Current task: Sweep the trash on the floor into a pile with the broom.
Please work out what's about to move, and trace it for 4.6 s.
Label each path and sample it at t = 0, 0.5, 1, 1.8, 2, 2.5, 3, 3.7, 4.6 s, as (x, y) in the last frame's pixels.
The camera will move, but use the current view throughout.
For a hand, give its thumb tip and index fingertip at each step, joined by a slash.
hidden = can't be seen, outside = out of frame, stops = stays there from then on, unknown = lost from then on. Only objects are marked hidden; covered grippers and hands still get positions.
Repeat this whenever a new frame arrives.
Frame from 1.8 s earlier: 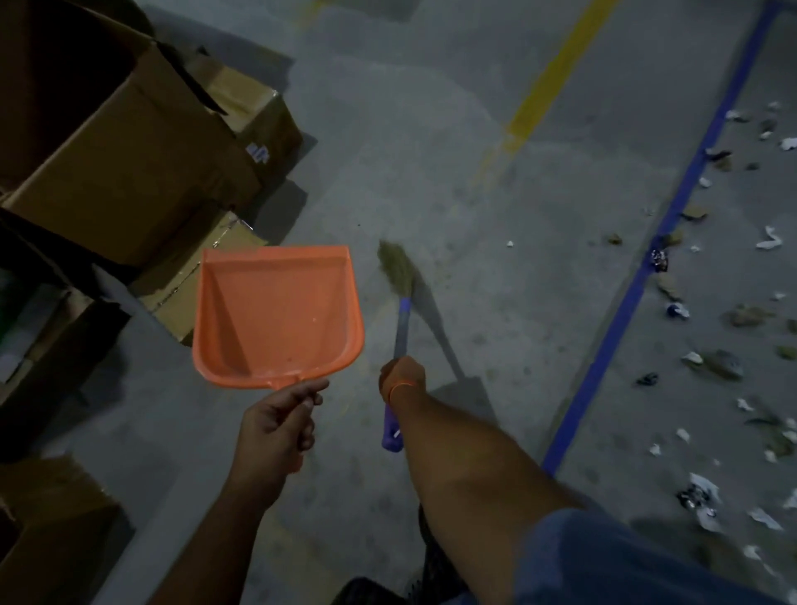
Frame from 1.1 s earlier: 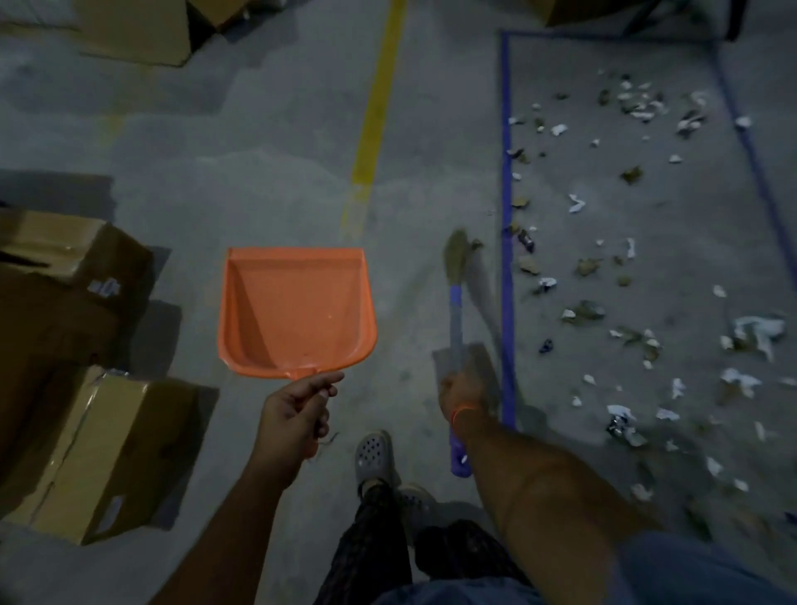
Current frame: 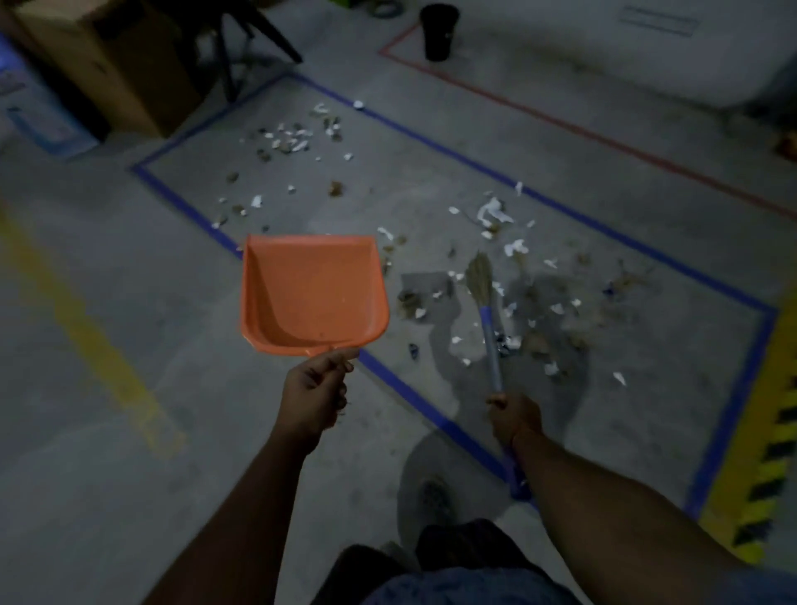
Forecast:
orange plastic dustpan: (314, 297) (404, 238) (335, 229) (370, 222) (364, 223) (342, 222) (354, 214) (514, 177) (606, 144)
grass broom with grey and purple handle: (491, 347) (546, 410) (430, 335) (483, 405) (439, 367) (426, 413) (420, 327) (595, 379) (670, 319)
paper and cardboard trash scraps: (430, 256) (430, 256) (394, 192) (441, 238) (440, 238) (418, 226) (439, 213) (433, 185) (526, 158)
left hand: (339, 365)/(354, 362) (395, 306)/(412, 308) (323, 290)/(334, 292) (348, 286)/(360, 290) (345, 284)/(357, 288) (326, 283)/(336, 289) (341, 273)/(352, 278) (490, 235)/(503, 240) (587, 199)/(598, 202)
right hand: (494, 409)/(486, 404) (518, 460)/(518, 456) (417, 386)/(419, 386) (457, 430)/(467, 438) (427, 417)/(429, 417) (396, 461)/(403, 461) (412, 391)/(407, 386) (576, 408)/(578, 417) (653, 367)/(645, 363)

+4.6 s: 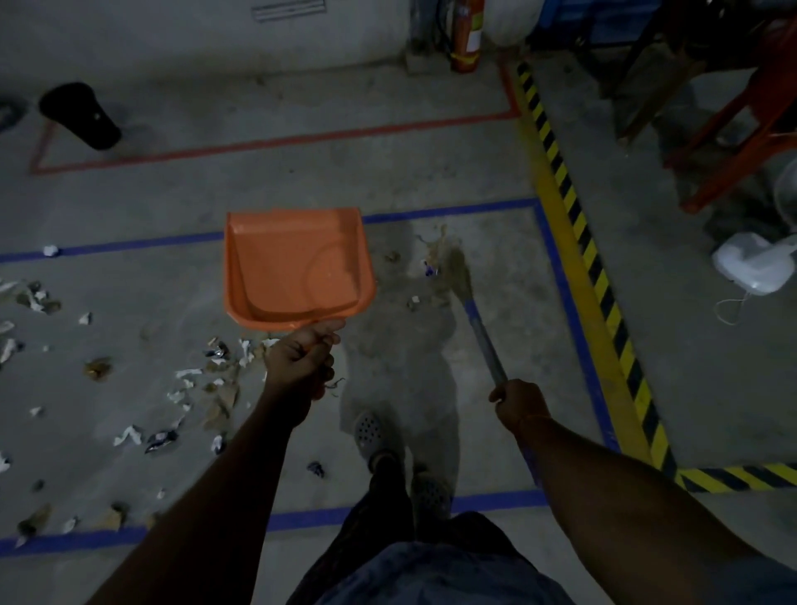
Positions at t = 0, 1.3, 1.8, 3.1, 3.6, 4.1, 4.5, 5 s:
orange plastic dustpan: (299, 272) (224, 195) (220, 211) (70, 208) (46, 198) (24, 220) (15, 253) (52, 326)
grass broom with grey and purple handle: (484, 343) (448, 260) (363, 273) (250, 241) (275, 200) (204, 224) (235, 231) (215, 257)
paper and cardboard trash scraps: (214, 380) (180, 330) (187, 344) (226, 327) (227, 324) (218, 330) (206, 344) (206, 344)
left hand: (327, 339)/(340, 330) (262, 257)/(273, 246) (262, 266)/(276, 254) (130, 249)/(138, 237) (109, 232)/(117, 220) (98, 244)/(101, 232) (101, 268)/(100, 253) (153, 321)/(140, 304)
right hand: (503, 403)/(495, 399) (468, 299)/(462, 300) (403, 300)/(399, 303) (302, 258)/(298, 263) (291, 215)/(298, 219) (256, 226)/(252, 236) (267, 236)/(267, 244) (268, 254)/(264, 262)

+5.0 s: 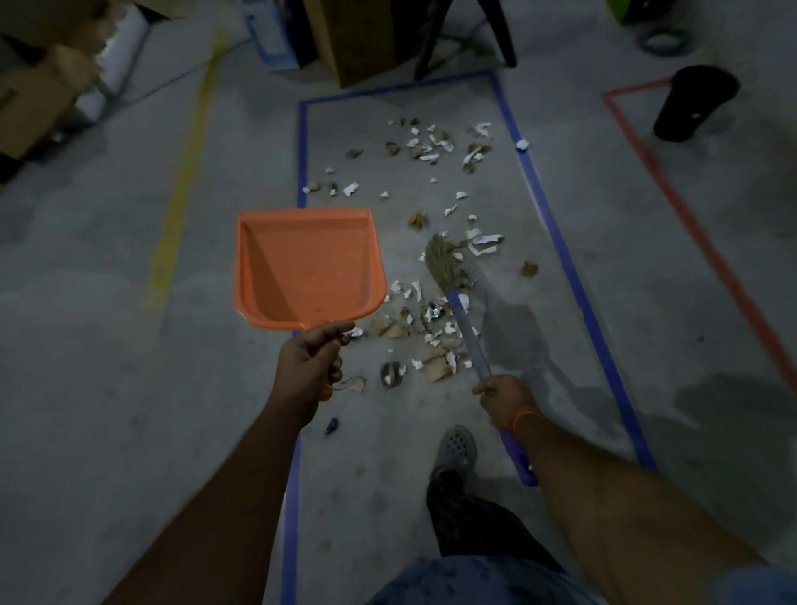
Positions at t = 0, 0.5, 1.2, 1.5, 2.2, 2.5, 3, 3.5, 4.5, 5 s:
orange plastic dustpan: (310, 272) (201, 453) (185, 396) (175, 375) (24, 360) (10, 340) (2, 291) (32, 215) outside outside
grass broom with grey and purple handle: (471, 339) (369, 498) (421, 405) (403, 361) (269, 410) (272, 350) (203, 366) (256, 262) (169, 200) (182, 193)
paper and cardboard trash scraps: (430, 306) (430, 306) (422, 309) (422, 292) (325, 288) (294, 286) (247, 250) (242, 198) (151, 141) (154, 124)
left hand: (335, 342)/(349, 326) (251, 524)/(266, 501) (238, 462)/(249, 438) (228, 439)/(239, 415) (78, 419)/(88, 397) (59, 401)/(67, 381) (46, 347)/(54, 329) (68, 270)/(75, 253) (18, 180)/(24, 166) (12, 162)/(19, 151)
right hand: (487, 398)/(475, 395) (428, 560)/(422, 560) (427, 445)/(428, 442) (421, 428)/(407, 425) (278, 450)/(287, 448) (267, 405)/(269, 403) (215, 396)/(220, 397) (238, 297)/(245, 300) (159, 241)/(161, 242) (159, 204)/(175, 214)

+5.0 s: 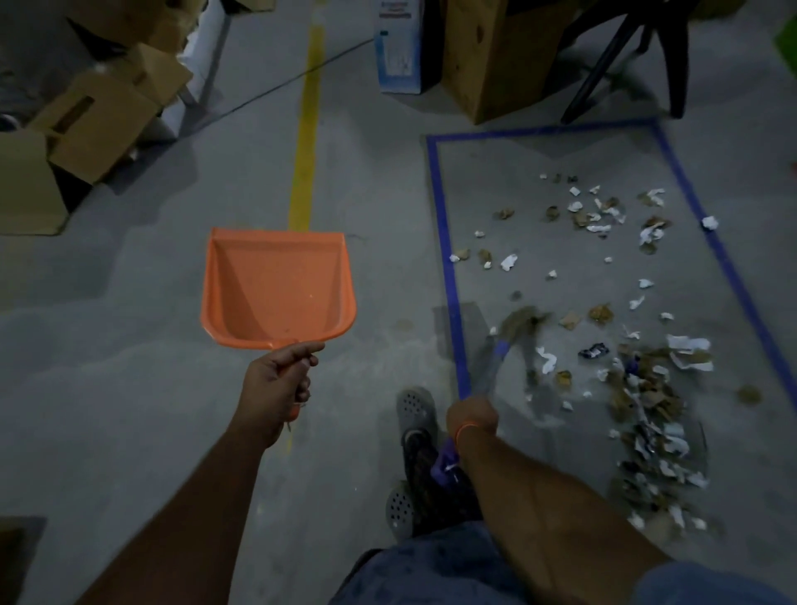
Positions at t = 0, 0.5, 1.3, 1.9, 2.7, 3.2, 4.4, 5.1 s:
orange plastic dustpan: (278, 291) (345, 165) (371, 70) (372, 42) outside outside outside outside
grass broom with grey and purple handle: (487, 374) (445, 262) (451, 202) (451, 187) (485, 135) (497, 148) (558, 119) (559, 95)
paper and cardboard trash scraps: (641, 387) (612, 267) (550, 181) (518, 141) (560, 73) (596, 128) (650, 57) (656, 43)
left hand: (304, 363)/(319, 347) (349, 233)/(365, 223) (354, 125)/(369, 124) (348, 93)/(362, 89) (413, 32)/(426, 32) (467, 18)/(480, 23) (534, 11)/(547, 14) (552, 2)/(566, 1)
right hand: (459, 392)/(467, 397) (430, 299)/(425, 296) (420, 229)/(423, 231) (417, 189)/(423, 201) (441, 139)/(440, 148) (467, 146)/(463, 155) (520, 108)/(520, 119) (535, 90)/(530, 105)

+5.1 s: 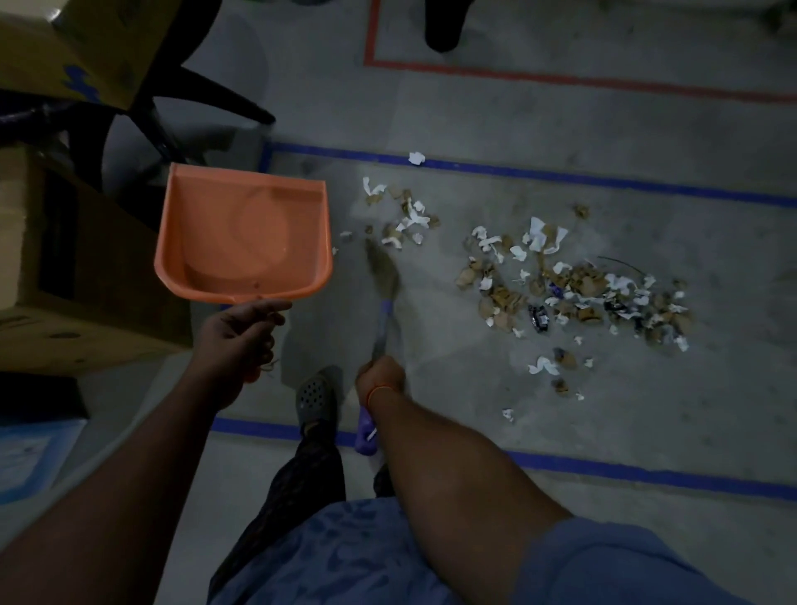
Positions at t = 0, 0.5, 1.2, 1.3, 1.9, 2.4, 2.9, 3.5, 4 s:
orange plastic dustpan: (245, 237) (224, 192) (201, 146) (209, 137) (247, 70) (326, 16) outside (393, 19) (459, 76)
grass broom with grey and purple handle: (381, 331) (367, 283) (368, 257) (368, 253) (324, 181) (440, 178) (356, 123) (462, 183) (416, 277)
paper and cardboard trash scraps: (567, 287) (502, 247) (456, 205) (450, 199) (460, 125) (519, 129) (515, 102) (528, 113) (554, 157)
left hand: (267, 326)/(286, 308) (233, 275)/(253, 261) (198, 225)/(216, 214) (206, 215)/(223, 207) (237, 142)/(256, 134) (308, 88)/(327, 78) (300, 50)/(318, 43) (360, 76)/(376, 77) (421, 129)/(438, 132)
right hand: (365, 365)/(374, 372) (339, 341)/(337, 341) unknown

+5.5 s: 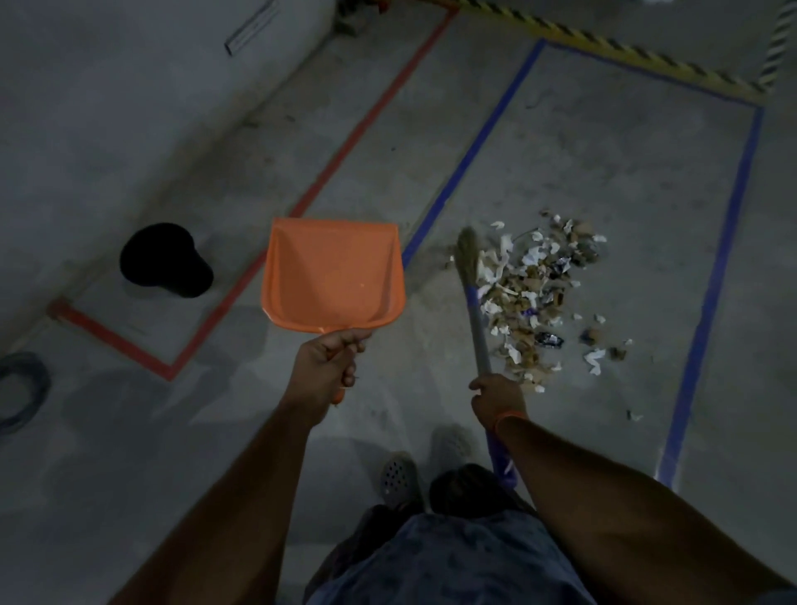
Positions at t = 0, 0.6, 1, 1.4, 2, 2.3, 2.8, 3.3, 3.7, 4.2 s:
orange plastic dustpan: (334, 277) (362, 207) (397, 177) (410, 154) (456, 144) (485, 159) (503, 186) (502, 178) (520, 195) (494, 238)
grass broom with grey and purple handle: (479, 337) (478, 315) (502, 290) (480, 312) (535, 297) (550, 353) (513, 391) (519, 340) (526, 404) (487, 392)
paper and cardboard trash scraps: (533, 287) (544, 257) (563, 232) (551, 204) (551, 204) (551, 204) (560, 234) (563, 225) (554, 255) (582, 243)
left hand: (351, 348)/(367, 336) (375, 274)/(390, 262) (404, 243)/(419, 232) (406, 217)/(422, 212) (437, 203)/(453, 201) (457, 217)/(476, 213) (469, 238)/(486, 237) (466, 231)/(484, 230) (479, 248)/(497, 248) (451, 291)/(470, 292)
right hand: (475, 396)/(471, 386) (487, 361)/(478, 350) (492, 348)/(490, 333) (485, 353)/(479, 344) (520, 364)/(515, 341) (523, 418)/(522, 393) (476, 423)/(480, 415) (485, 383)/(488, 367) (479, 443)/(487, 426) (447, 424)/(450, 411)

